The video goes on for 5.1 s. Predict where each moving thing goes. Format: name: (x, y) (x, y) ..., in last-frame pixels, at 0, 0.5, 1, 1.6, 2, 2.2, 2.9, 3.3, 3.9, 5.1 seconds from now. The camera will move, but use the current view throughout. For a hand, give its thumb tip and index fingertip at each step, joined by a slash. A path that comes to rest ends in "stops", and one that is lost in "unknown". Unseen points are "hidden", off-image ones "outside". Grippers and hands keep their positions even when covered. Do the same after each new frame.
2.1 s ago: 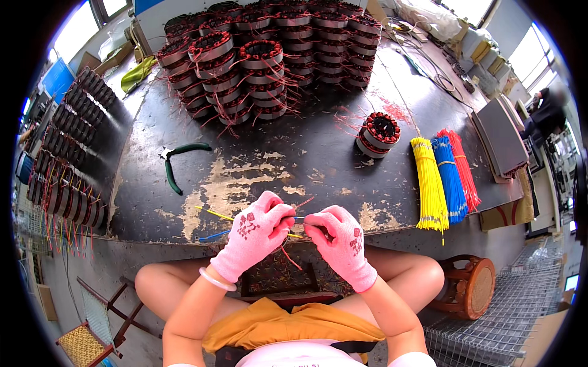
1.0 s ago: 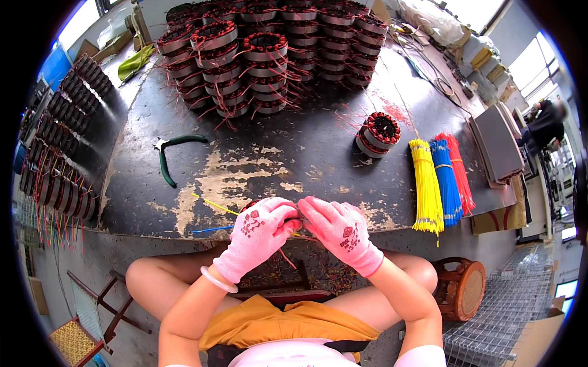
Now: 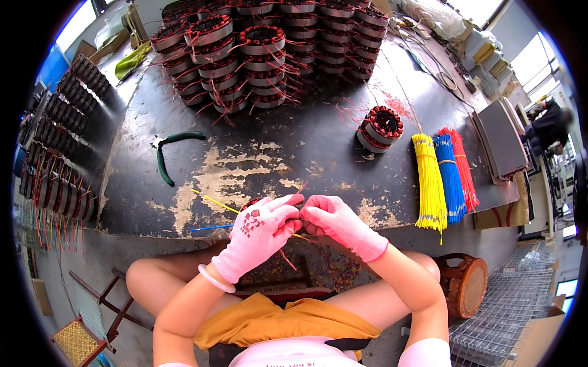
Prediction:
blue lead wire: (219, 227) (218, 226) (217, 225) (218, 224) (217, 224) (218, 225) (217, 224) (218, 225) (200, 230) (220, 231)
left hand: (294, 223)/(296, 215) (294, 225)/(294, 218) (292, 225)/(294, 218) (295, 225)/(295, 218) (295, 229)/(295, 223) (290, 228)/(293, 222) (290, 228)/(295, 220) (287, 228)/(293, 220) (273, 220)/(280, 207) (267, 207)/(274, 191)
right hand: (303, 213)/(305, 217) (308, 222)/(303, 230) (306, 220)/(311, 211) (309, 227)/(310, 214) (334, 219)/(337, 227) (320, 235)/(322, 218) (309, 230)/(314, 221) (312, 220)/(311, 210) (293, 217)/(303, 222) (476, 203)/(478, 207)

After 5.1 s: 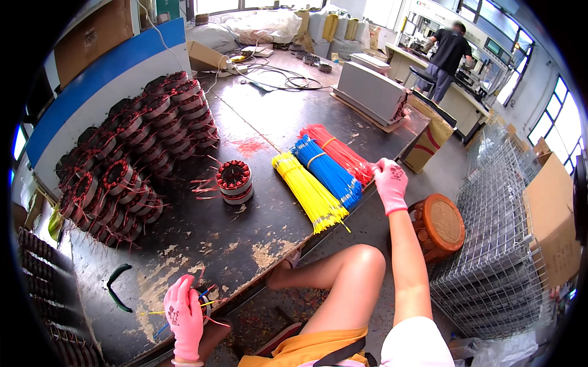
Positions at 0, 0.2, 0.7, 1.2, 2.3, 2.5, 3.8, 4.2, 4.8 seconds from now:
blue lead wire: (165, 328) (163, 330) (134, 335) (134, 335) (134, 317) (134, 313) (132, 310) stops
red lead wire: (347, 156) (345, 156) (163, 316) (171, 323) (172, 316) stops
left hand: (193, 294)/(190, 280) (197, 293)/(183, 275) (189, 304)/(180, 294) (196, 291)/(191, 281) (212, 291)/(208, 287) (213, 291)/(209, 286) (214, 293)/(212, 290) stops
right hand: (373, 165)/(380, 167) (369, 172)/(373, 174) (222, 273)/(222, 268) (208, 284)/(205, 279) (214, 281)/(211, 270) (225, 286)/(207, 274) (226, 288)/(228, 294) (221, 282)/(228, 287) (229, 290)/(226, 285)

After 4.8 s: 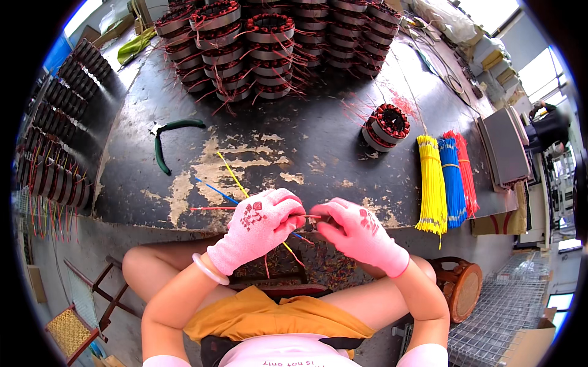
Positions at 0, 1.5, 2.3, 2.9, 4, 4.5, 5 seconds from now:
stator with red copper windings: (265, 215) (261, 216) (258, 216) (251, 211) (262, 210) (264, 207) (283, 210)
blue lead wire: (221, 194) (219, 193) (213, 194) (206, 198) (214, 198) (210, 195) (235, 190)
red lead wire: (226, 208) (222, 207) (218, 207) (206, 216) (219, 212) (229, 209) (255, 204)
left hand: (294, 219)/(298, 214) (291, 220)/(294, 215) (287, 215)/(288, 209) (275, 205)/(282, 188) (286, 201)/(289, 182) (296, 200)/(297, 182) (311, 198)/(311, 187)
right hand: (316, 225)/(314, 216) (310, 224)/(318, 218) (316, 210)/(323, 205) (340, 208)/(331, 203) (315, 228)/(314, 216) outside (171, 162)/(198, 114)

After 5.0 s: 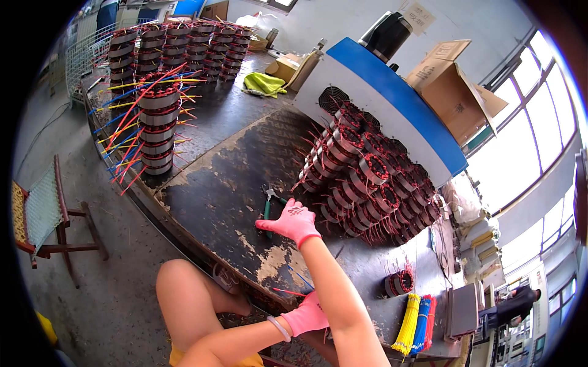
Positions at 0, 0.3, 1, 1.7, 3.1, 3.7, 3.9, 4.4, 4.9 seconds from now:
stator with red copper windings: (320, 307) (322, 306) (319, 285) (320, 285) (317, 283) (316, 281) (317, 281) (310, 276) (310, 277)
blue lead wire: (304, 280) (306, 284) (301, 249) (304, 250) (327, 281) (326, 277) (327, 277) (318, 266) (319, 267)
red lead wire: (294, 293) (294, 294) (292, 263) (296, 262) (329, 273) (327, 268) (327, 269) (309, 268) (310, 268)
green-handled cutting pliers: (273, 202) (281, 205) (356, 322) (351, 315) (356, 313) (349, 309) (349, 309) (347, 318) (346, 311)
left hand: (341, 308)/(341, 300) (341, 310)/(342, 301) (331, 285)/(335, 278) (333, 285)/(335, 280) (307, 301)/(326, 266) (306, 301)/(321, 262) (307, 300)/(322, 262) (309, 295)/(307, 256) (310, 296)/(307, 255)
right hand: (260, 224)/(295, 205) (282, 218)/(294, 216) (353, 329)/(336, 327) (348, 321)/(333, 323) (353, 318)/(336, 319) (348, 313)/(329, 317) (347, 313)/(331, 315) (351, 320)/(328, 324) (346, 311)/(328, 316)

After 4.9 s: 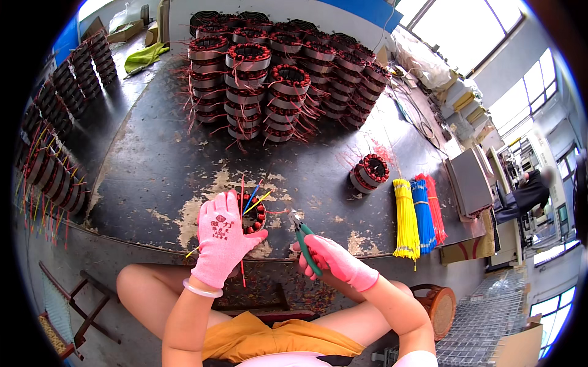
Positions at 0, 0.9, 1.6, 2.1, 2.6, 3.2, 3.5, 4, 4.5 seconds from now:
stator with red copper windings: (244, 214) (144, 217) (143, 216) (54, 202) (32, 149) (29, 147) (39, 146) (48, 140) (55, 121)
blue lead wire: (252, 197) (145, 206) (144, 203) hidden hidden hidden hidden hidden hidden
red lead wire: (243, 204) (138, 209) (137, 204) (48, 208) hidden hidden hidden hidden hidden
green-handled cutting pliers: (304, 237) (197, 157) stops
stack of stators with colored leads: (57, 183) (57, 183) (57, 183) (57, 183) (57, 183) (57, 183) (64, 177) (69, 167) (74, 147)
left hand: (260, 234)/(231, 191) (155, 234)/(130, 196) (154, 231)/(129, 193) (78, 227)/(43, 177) unknown
right hand: (308, 235)/(294, 248) (195, 205)/(203, 170) (303, 213)/(299, 186) (271, 241)/(266, 212) (274, 236)/(269, 210) (277, 235)/(273, 209) (272, 236)/(268, 211) (276, 233)/(273, 210) (194, 237)/(184, 215)

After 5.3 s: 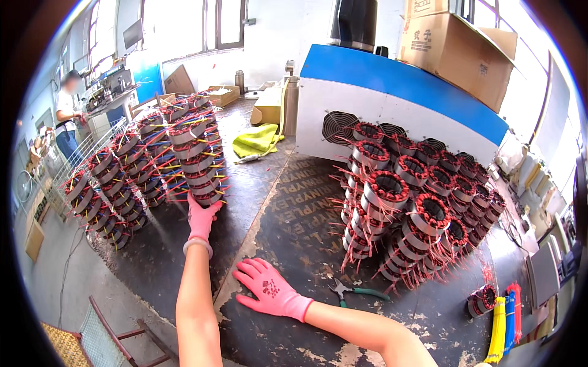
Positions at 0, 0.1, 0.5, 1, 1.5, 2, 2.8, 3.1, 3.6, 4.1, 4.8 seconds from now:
stator with red copper windings: (187, 131) (192, 125) (210, 110) (214, 106) (215, 106) (213, 102) hidden hidden hidden hidden hidden
stack of stators with colored leads: (198, 167) (203, 161) (216, 145) (220, 139) stops
stator with red copper windings: (484, 298) (484, 298) (484, 298) (484, 298) (484, 298) (484, 298) (478, 287) (425, 352) (406, 361) (419, 358) outside
yellow lead wire: hidden hidden hidden hidden hidden hidden hidden hidden hidden (492, 346) outside
left hand: (218, 203)/(191, 187) (221, 198)/(196, 181) (230, 181)/(207, 163) (228, 173)/(208, 155) (230, 172)/(210, 157) (263, 282)/(246, 249) (358, 338)/(361, 325) (376, 359)/(382, 345) outside/(417, 350) outside/(426, 358) outside
right hand: (239, 297)/(236, 271) (238, 298)/(236, 271) (239, 300)/(237, 272) (238, 302)/(236, 273) (239, 302)/(235, 274) (263, 322)/(259, 309) (470, 301)/(477, 289) outside/(421, 361) (444, 344)/(455, 326) (489, 361)/outside outside

